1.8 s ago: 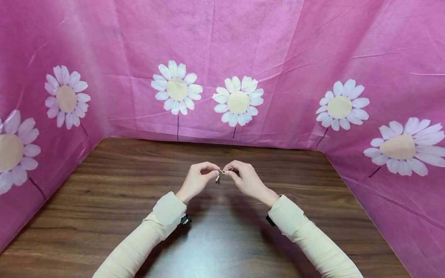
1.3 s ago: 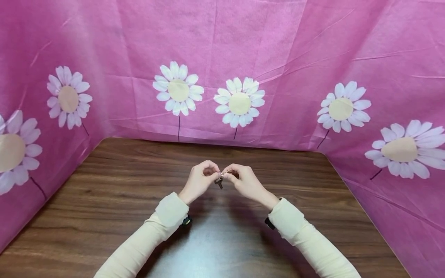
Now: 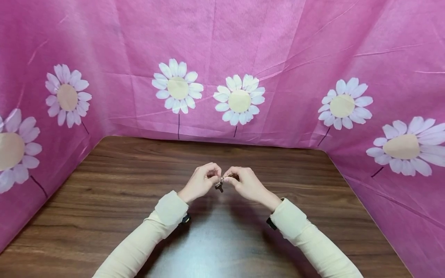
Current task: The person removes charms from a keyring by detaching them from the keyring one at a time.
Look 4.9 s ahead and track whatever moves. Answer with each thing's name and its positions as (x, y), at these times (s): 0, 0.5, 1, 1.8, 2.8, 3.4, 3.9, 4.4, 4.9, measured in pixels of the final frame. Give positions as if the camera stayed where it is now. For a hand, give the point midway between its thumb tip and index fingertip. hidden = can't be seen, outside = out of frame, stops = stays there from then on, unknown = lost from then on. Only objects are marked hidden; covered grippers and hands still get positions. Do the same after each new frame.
silver key on a keyring: (220, 185) (223, 185) (223, 177) stops
blue charm with gold clasp: hidden hidden hidden (236, 186) (239, 189) (221, 185) (221, 186) (224, 189) (234, 185)
left hand: (224, 180) (227, 181) (226, 175) (230, 175) (226, 172) (226, 171) stops
right hand: (227, 181) (229, 181) (231, 173) stops

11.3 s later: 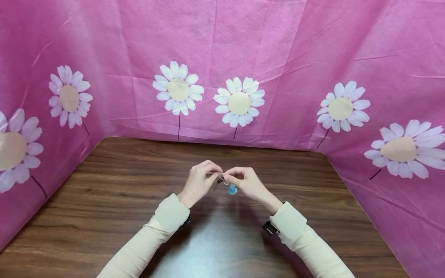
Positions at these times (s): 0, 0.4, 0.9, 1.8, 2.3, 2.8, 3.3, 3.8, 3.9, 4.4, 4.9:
silver key on a keyring: (218, 180) (221, 178) (222, 181) (221, 182) (221, 182) (222, 184) (223, 186) (222, 189) (223, 188) (230, 178) (226, 178)
blue charm with gold clasp: (232, 189) (234, 189) (236, 191) (234, 188) (238, 189) (238, 189) (231, 192) (241, 194) (241, 194) (238, 188) (239, 187)
left hand: (225, 174) (225, 175) (225, 178) (227, 176) (225, 176) (228, 178) (230, 178) (230, 184) (231, 185) (235, 181) (231, 177)

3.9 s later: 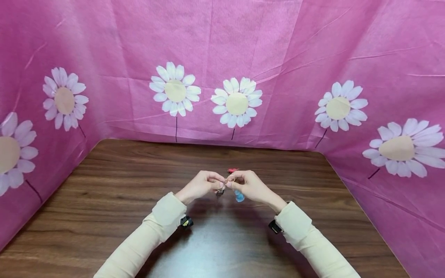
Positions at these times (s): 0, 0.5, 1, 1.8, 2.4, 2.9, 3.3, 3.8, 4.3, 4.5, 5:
silver key on a keyring: (220, 190) (228, 179) (224, 179) (222, 177) (222, 175) (225, 174) (224, 173) (224, 172) (223, 173) (222, 175) (221, 179)
blue charm with gold clasp: (239, 195) (235, 189) (237, 189) (236, 189) (235, 187) (238, 187) (236, 186) (235, 186) (235, 186) (235, 185) (227, 194)
left hand: (229, 186) (232, 182) (229, 179) (227, 175) (227, 171) (228, 171) (226, 169) (226, 169) (227, 172) stops
right hand: (230, 186) (232, 175) (232, 176) (233, 178) (235, 175) (236, 175) (233, 174) (233, 174) (233, 174) (232, 174) (229, 179)

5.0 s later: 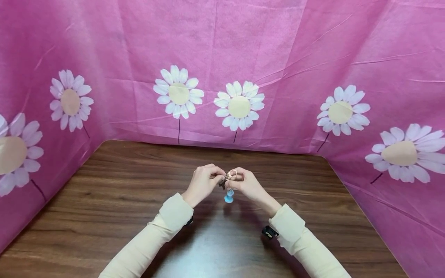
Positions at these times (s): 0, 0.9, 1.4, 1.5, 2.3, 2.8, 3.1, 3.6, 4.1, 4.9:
silver key on a keyring: (223, 181) (221, 181) (222, 176) (222, 178) (222, 172) (224, 173) (223, 176) (221, 176) (211, 173) (211, 183)
blue charm with gold clasp: (229, 196) (230, 191) (232, 189) (229, 187) (226, 186) (227, 188) (227, 187) (227, 187) (230, 185) (231, 191)
left hand: (229, 177) (229, 174) (227, 174) (226, 173) (226, 168) (227, 169) (228, 172) (225, 170) (217, 167) (215, 178)
right hand: (231, 181) (229, 179) (231, 177) (231, 177) (229, 175) (231, 175) (231, 177) (231, 176) (236, 175) (242, 180)

